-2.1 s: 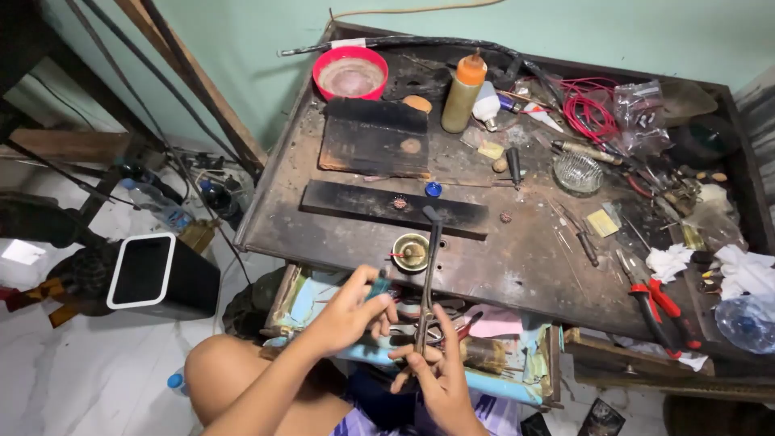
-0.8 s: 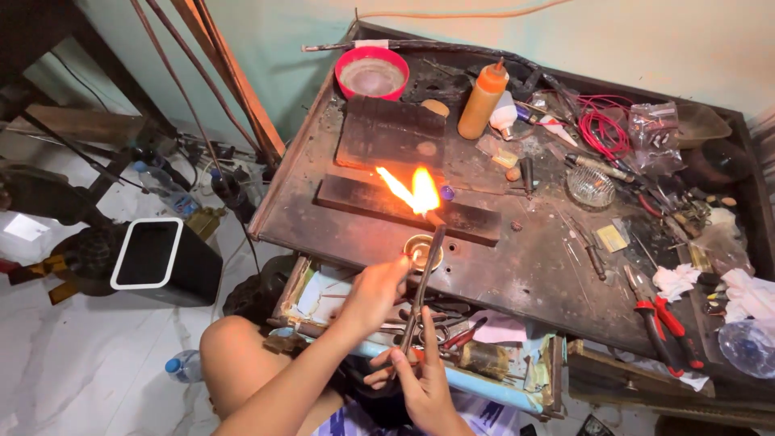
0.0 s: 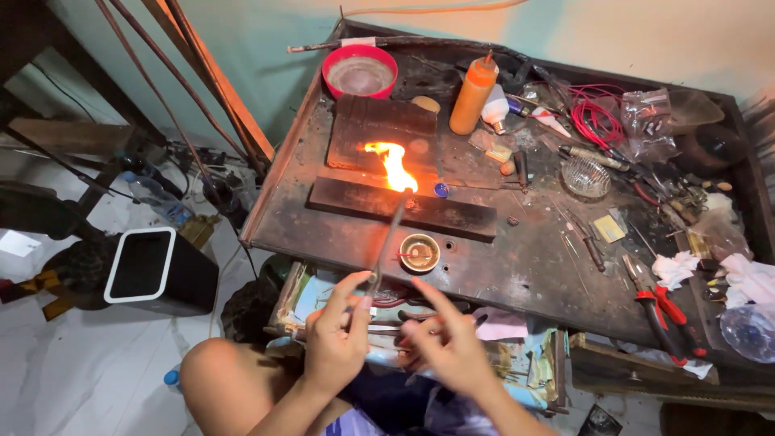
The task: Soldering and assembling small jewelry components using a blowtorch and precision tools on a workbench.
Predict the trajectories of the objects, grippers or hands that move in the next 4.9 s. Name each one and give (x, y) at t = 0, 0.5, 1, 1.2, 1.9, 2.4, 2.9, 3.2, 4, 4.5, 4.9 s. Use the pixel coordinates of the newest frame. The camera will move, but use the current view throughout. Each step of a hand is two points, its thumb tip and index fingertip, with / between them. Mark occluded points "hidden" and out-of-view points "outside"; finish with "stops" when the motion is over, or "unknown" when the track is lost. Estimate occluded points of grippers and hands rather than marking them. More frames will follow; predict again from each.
metal blowtorch: (373, 283) (353, 271) (377, 288) (393, 286) (393, 285) (359, 284) (352, 264) (360, 286) (345, 275) (367, 263) (346, 269)
left hand: (365, 301)/(368, 278) (347, 299)/(346, 270) (363, 327)/(366, 300) (380, 322)/(384, 294) (378, 321)/(385, 296) (352, 316)/(350, 287) (345, 296)/(343, 269) (352, 322)/(352, 294) (338, 309)/(336, 281) (357, 297)/(358, 269) (338, 301)/(337, 274)
right hand: (407, 326)/(414, 280) (498, 257)/(490, 255) (516, 264)/(501, 263) (516, 267)/(498, 267) (511, 268)/(495, 268) stops

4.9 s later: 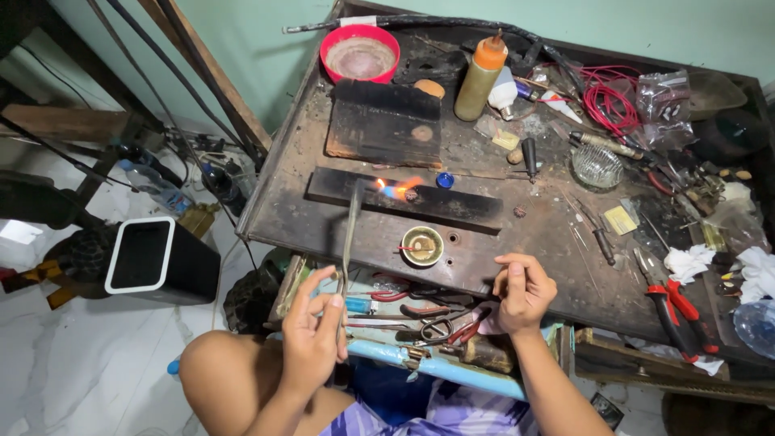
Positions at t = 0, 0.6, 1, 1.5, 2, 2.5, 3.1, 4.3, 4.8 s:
metal blowtorch: (345, 264) (397, 274) (341, 250) (353, 273) (398, 285) (406, 285) (347, 246) (375, 283) (394, 288)
left hand: (337, 298)/(336, 269) (379, 314)/(388, 289) (333, 279)/(332, 250) (343, 311)/(343, 280) (382, 325)/(391, 297) (390, 326)/(403, 294) (337, 278)/(339, 248) (362, 326)/(366, 299) (377, 329)/(385, 303)

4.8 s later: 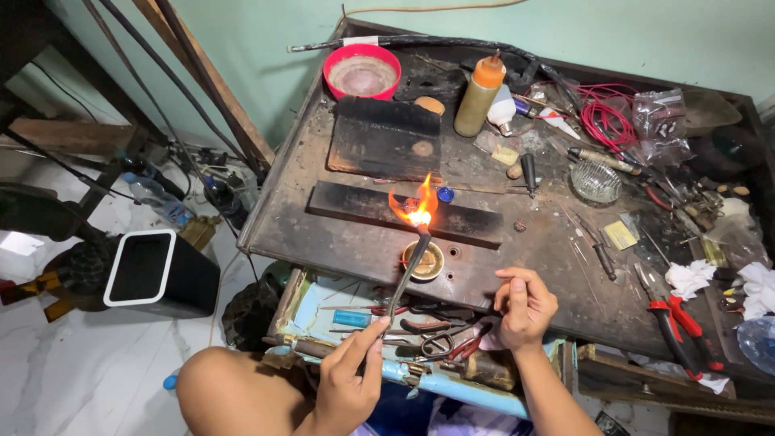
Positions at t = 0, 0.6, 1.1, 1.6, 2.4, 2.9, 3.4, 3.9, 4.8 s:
metal blowtorch: (395, 303) (369, 298) (322, 264) (346, 246) (415, 295) (401, 305) (377, 296) (378, 298) (328, 241)
left hand: (378, 345)/(387, 319) (360, 336)/(360, 307) (313, 293)/(312, 265) (335, 272)/(342, 242) (385, 340)/(409, 310) (382, 345)/(396, 318) (363, 338)/(367, 311) (362, 343)/(368, 316) (314, 259)/(319, 228)

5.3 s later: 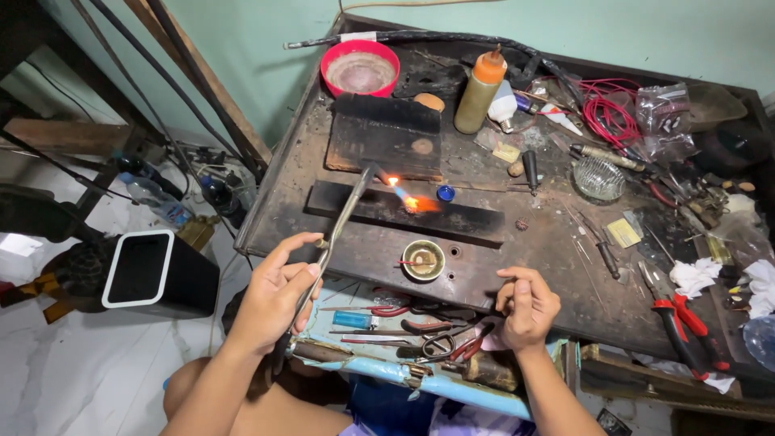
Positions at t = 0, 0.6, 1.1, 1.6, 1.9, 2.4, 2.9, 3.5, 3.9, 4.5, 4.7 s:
metal blowtorch: (329, 245) (346, 282) (404, 307) (404, 297) (353, 290) (315, 264) (359, 288) (323, 253) (337, 282) (351, 285) (329, 278)
left hand: (315, 267)/(321, 235) (336, 319)/(335, 288) (383, 346)/(400, 322) (390, 337)/(399, 309) (345, 323)/(346, 296) (306, 295)/(305, 269) (348, 329)/(349, 301) (312, 279)/(313, 251) (330, 321)/(329, 295) (342, 325)/(341, 300) (323, 312)/(320, 285)

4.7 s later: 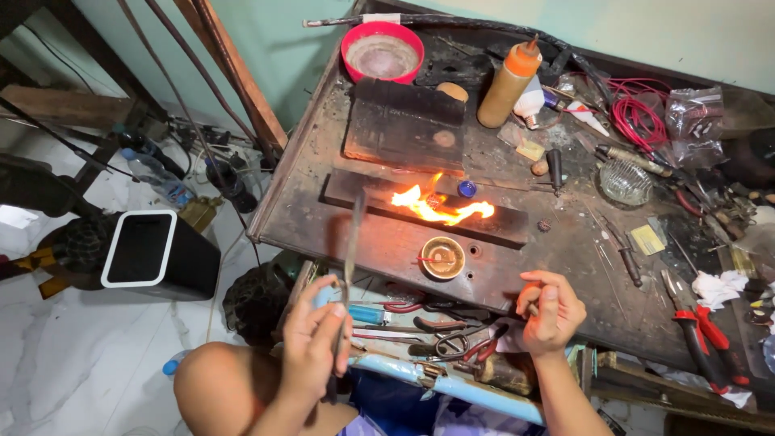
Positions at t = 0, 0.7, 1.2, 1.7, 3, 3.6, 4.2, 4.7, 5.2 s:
metal blowtorch: (348, 274) (334, 265) (342, 262) (345, 261) (337, 262) (343, 262) (342, 260) (344, 261) (351, 260)
left hand: (341, 309)/(337, 280) (323, 297)/(325, 270) (331, 297)/(333, 267) (334, 296)/(337, 270) (325, 297)/(328, 269) (331, 296)/(336, 267) (328, 298)/(333, 268) (332, 296)/(337, 270) (339, 294)/(343, 265)

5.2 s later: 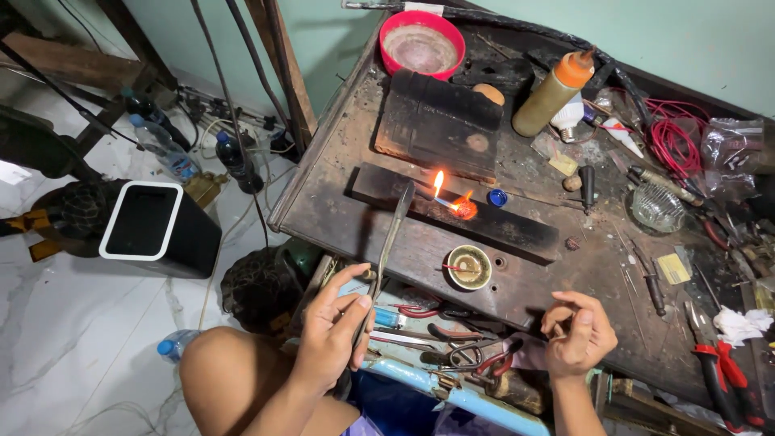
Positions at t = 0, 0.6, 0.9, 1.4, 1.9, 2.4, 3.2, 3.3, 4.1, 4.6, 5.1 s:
metal blowtorch: (381, 264) (386, 266) (394, 268) (481, 316) (479, 317) (476, 319) (505, 326) (502, 323) (497, 317) stops
left hand: (367, 299)/(372, 268) (371, 299)/(375, 269) (379, 305)/(380, 277) (451, 357)/(485, 330) (450, 364)/(487, 333) (447, 365)/(482, 335) (486, 375)/(514, 343) (482, 373)/(511, 341) (478, 364)/(510, 331) stops
right hand: (586, 308)/(556, 296) (587, 311)/(558, 298) (589, 318)/(558, 302) (599, 329)/(564, 310) stops

